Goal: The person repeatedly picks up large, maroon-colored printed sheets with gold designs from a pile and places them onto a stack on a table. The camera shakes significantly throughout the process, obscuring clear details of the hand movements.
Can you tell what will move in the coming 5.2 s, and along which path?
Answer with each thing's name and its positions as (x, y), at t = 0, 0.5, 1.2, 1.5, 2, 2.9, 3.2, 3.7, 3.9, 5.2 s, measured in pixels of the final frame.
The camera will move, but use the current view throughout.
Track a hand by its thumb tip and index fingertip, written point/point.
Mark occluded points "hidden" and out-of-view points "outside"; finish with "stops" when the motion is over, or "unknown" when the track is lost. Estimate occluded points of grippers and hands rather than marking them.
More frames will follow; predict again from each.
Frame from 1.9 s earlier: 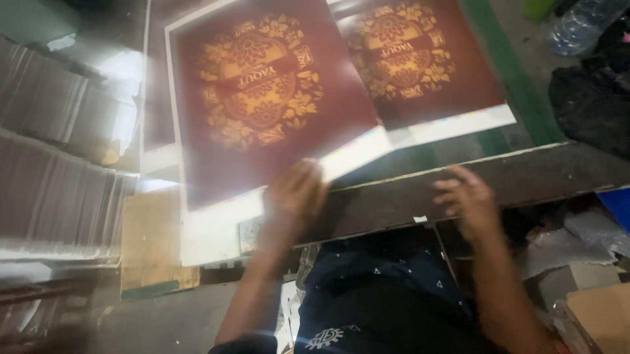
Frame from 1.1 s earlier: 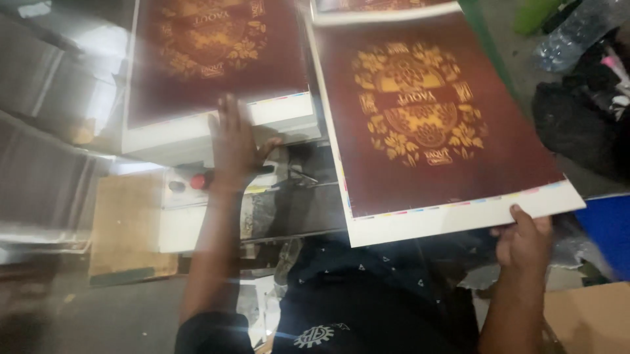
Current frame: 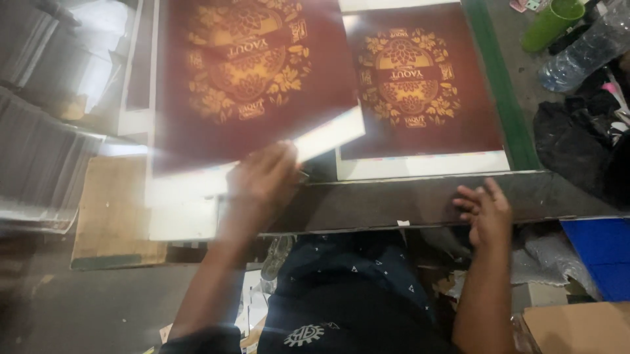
maroon sheet with gold design: (248, 57) (318, 78) (429, 132) (426, 131) (417, 82) hidden hidden hidden hidden hidden
maroon sheet with gold design: (138, 54) (138, 54) (222, 37) (217, 39) (247, 45) (374, 91) (412, 117) (415, 131) (413, 108) hidden
maroon sheet with gold design: hidden hidden hidden hidden hidden (181, 51) (213, 48) (229, 59) (242, 63) (410, 107)
left hand: (297, 165)/(292, 151) (388, 224)/(384, 198) (273, 122)/(248, 92) (246, 89)/(244, 91) (288, 155)/(286, 137) (268, 120)/(252, 92) (260, 121)/(243, 107) (250, 131)/(254, 124) (284, 170)/(279, 151) (270, 138)/(234, 97)
right hand: (482, 190)/(488, 179) (417, 189)/(416, 174) (520, 234)/(531, 218) (512, 231)/(521, 220) (486, 176)/(490, 167) (499, 205)/(505, 186) (517, 235)/(521, 227) (510, 236)/(517, 224) (499, 203)/(509, 190) (504, 225)/(510, 210)

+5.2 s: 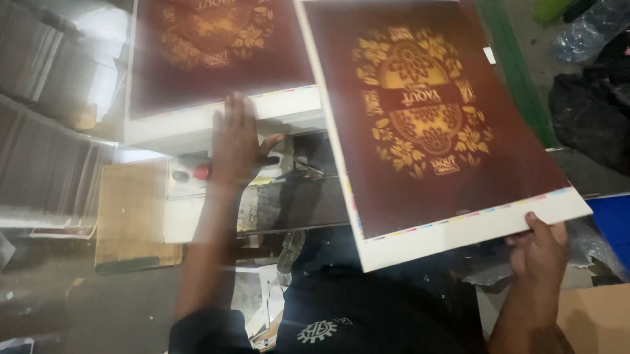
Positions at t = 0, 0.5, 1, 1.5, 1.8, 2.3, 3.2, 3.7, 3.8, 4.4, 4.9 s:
maroon sheet with gold design: (423, 98) (440, 118) (425, 83) (453, 34) (453, 34) hidden hidden hidden hidden hidden hidden
maroon sheet with gold design: (217, 34) (225, 41) (245, 50) (299, 73) (330, 84) (427, 112) (424, 82) (425, 35) (425, 35) (425, 35) hidden
maroon sheet with gold design: hidden hidden hidden (188, 35) (188, 35) (227, 23) (231, 32) (248, 27) (282, 49) (387, 82) (449, 114)
maroon sheet with gold design: hidden hidden hidden hidden hidden hidden hidden hidden (154, 71) (154, 71) (226, 40)
left hand: (282, 137)/(245, 99) (236, 95)/(237, 99) (274, 153)/(279, 147) (368, 212)/(371, 200) (377, 221)/(373, 194) (260, 129)/(239, 105) (259, 132)/(251, 125) (293, 143)/(291, 134) (338, 172)/(340, 161) (275, 140)/(263, 115) (236, 119)/(237, 118)
right hand: (530, 216)/(536, 200) (533, 227)/(540, 216) (505, 170)/(512, 158) (402, 206)/(400, 190) (429, 185)/(428, 173) (536, 217)/(546, 200) (498, 157)/(505, 148) (430, 193)/(431, 177) (406, 195)/(404, 175) (503, 191)/(504, 179) (545, 234)/(547, 227)

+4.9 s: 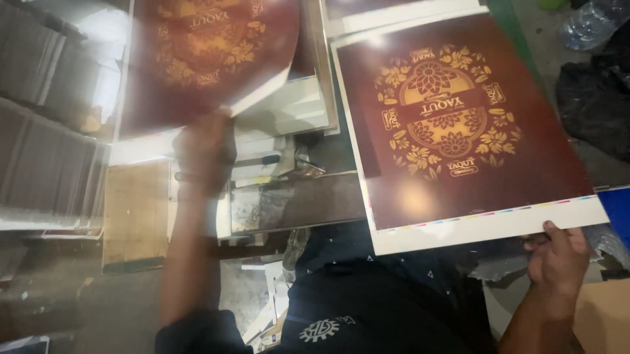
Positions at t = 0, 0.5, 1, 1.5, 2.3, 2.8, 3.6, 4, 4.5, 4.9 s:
maroon sheet with gold design: (443, 106) (416, 65) (409, 28) (409, 28) hidden hidden hidden hidden hidden hidden
maroon sheet with gold design: (212, 39) (212, 43) (228, 37) (340, 77) (433, 104) (417, 47) outside hidden hidden hidden
maroon sheet with gold design: hidden hidden hidden (172, 52) (202, 67) (221, 51) (358, 64) (437, 83) (431, 96) (417, 60)
maroon sheet with gold design: hidden hidden hidden hidden hidden hidden (192, 29) (192, 29) (215, 35) (208, 40)
left hand: (228, 119)/(229, 117) (255, 136)/(248, 132) (309, 156)/(307, 143) (337, 177)/(338, 161) (258, 158)/(260, 135) (266, 172)/(266, 147) (311, 144)/(315, 128) (275, 124)/(250, 94) (238, 101)/(242, 100) (259, 126)/(257, 125)
right hand: (546, 223)/(548, 216) (506, 145)/(507, 136) (442, 175)/(443, 159) (471, 172)/(475, 152) (542, 205)/(551, 193) (511, 124)/(512, 113) (486, 173)/(492, 156) (553, 207)/(560, 191) (541, 195)/(550, 179) (531, 161)/(543, 149)

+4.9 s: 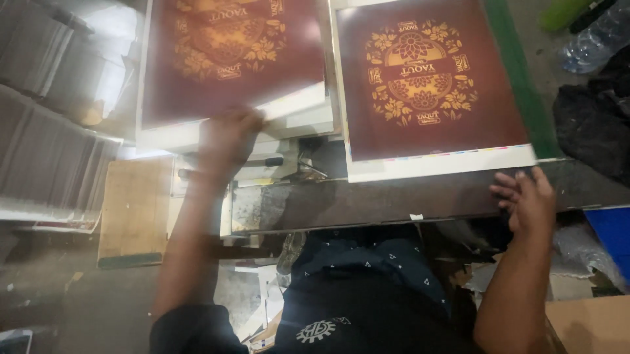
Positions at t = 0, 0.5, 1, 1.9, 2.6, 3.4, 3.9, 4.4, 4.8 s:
maroon sheet with gold design: (418, 73) (442, 30) (442, 30) hidden hidden hidden hidden hidden hidden
maroon sheet with gold design: (228, 37) (295, 69) (368, 91) (416, 99) (405, 45) hidden hidden hidden hidden
maroon sheet with gold design: hidden (180, 61) (180, 61) (224, 49) (241, 35) (398, 86) (416, 110) (399, 71) (389, 42)
maroon sheet with gold design: hidden hidden hidden hidden hidden (221, 49) (226, 64) (220, 59) (243, 59)
left hand: (263, 126)/(261, 125) (363, 173)/(362, 162) (334, 174)/(328, 157) (257, 151)/(255, 132) (289, 151)/(289, 139) (291, 169)/(259, 129) (254, 157)/(254, 133) (243, 157)/(248, 137) (329, 159)/(324, 149)
right hand: (521, 176)/(532, 165) (394, 186)/(397, 158) (475, 194)/(482, 179) (498, 206)/(504, 192) (432, 186)/(433, 172) (499, 209)/(505, 196) (507, 225)/(512, 213) (491, 167)/(493, 163) (429, 188)/(428, 173)

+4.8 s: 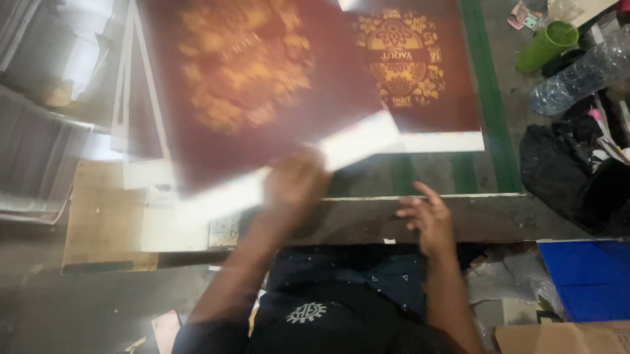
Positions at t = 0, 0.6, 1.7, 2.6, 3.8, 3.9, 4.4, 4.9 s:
maroon sheet with gold design: (246, 57) (390, 93) (402, 89) (402, 89) hidden hidden hidden hidden
maroon sheet with gold design: hidden (218, 50) (225, 53) (354, 106) (405, 94) (405, 85) (405, 85) hidden
maroon sheet with gold design: hidden hidden hidden (189, 47) (213, 45) (220, 44) (293, 74) (395, 106)
left hand: (325, 168)/(322, 158) (296, 175)/(279, 145) (249, 161)/(253, 139) (280, 156)/(275, 140) (223, 116)/(227, 110) (235, 130)/(236, 123) (369, 213)/(368, 198) (260, 140)/(241, 105)
right hand: (416, 200)/(416, 185) (466, 215)/(472, 203) (469, 202)/(470, 193) (453, 216)/(460, 203) (475, 197)/(477, 187) (471, 207)/(485, 199) (387, 206)/(378, 190) (482, 233)/(483, 221)

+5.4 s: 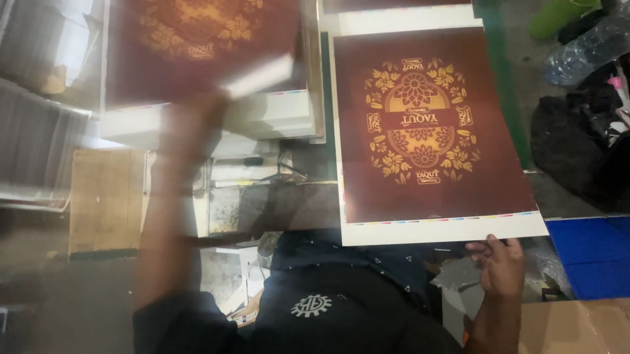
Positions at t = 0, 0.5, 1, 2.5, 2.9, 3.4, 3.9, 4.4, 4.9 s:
maroon sheet with gold design: (419, 118) (406, 73) (412, 32) hidden hidden hidden hidden hidden hidden
maroon sheet with gold design: (202, 31) (218, 41) (282, 63) (411, 82) (412, 43) (412, 43) (412, 43) hidden hidden
maroon sheet with gold design: hidden hidden (133, 50) (218, 34) (247, 34) (335, 65) (408, 121) (418, 119) (410, 64)
maroon sheet with gold design: hidden hidden hidden hidden (104, 16) (104, 16) (199, 5) (201, 19) (203, 15)
left hand: (227, 108)/(227, 112) (267, 147)/(268, 142) (367, 207)/(369, 191) (267, 144)/(262, 135) (326, 172)/(323, 163) (302, 145)/(306, 125) (257, 126)/(241, 103) (214, 88)/(218, 93) (242, 120)/(234, 123)
right hand: (490, 236)/(490, 228) (475, 184)/(475, 173) (395, 197)/(389, 184) (484, 191)/(487, 179) (441, 181)/(442, 167) (448, 180)/(449, 171) (500, 234)/(505, 223) (496, 235)/(500, 226) (488, 176)/(492, 167)

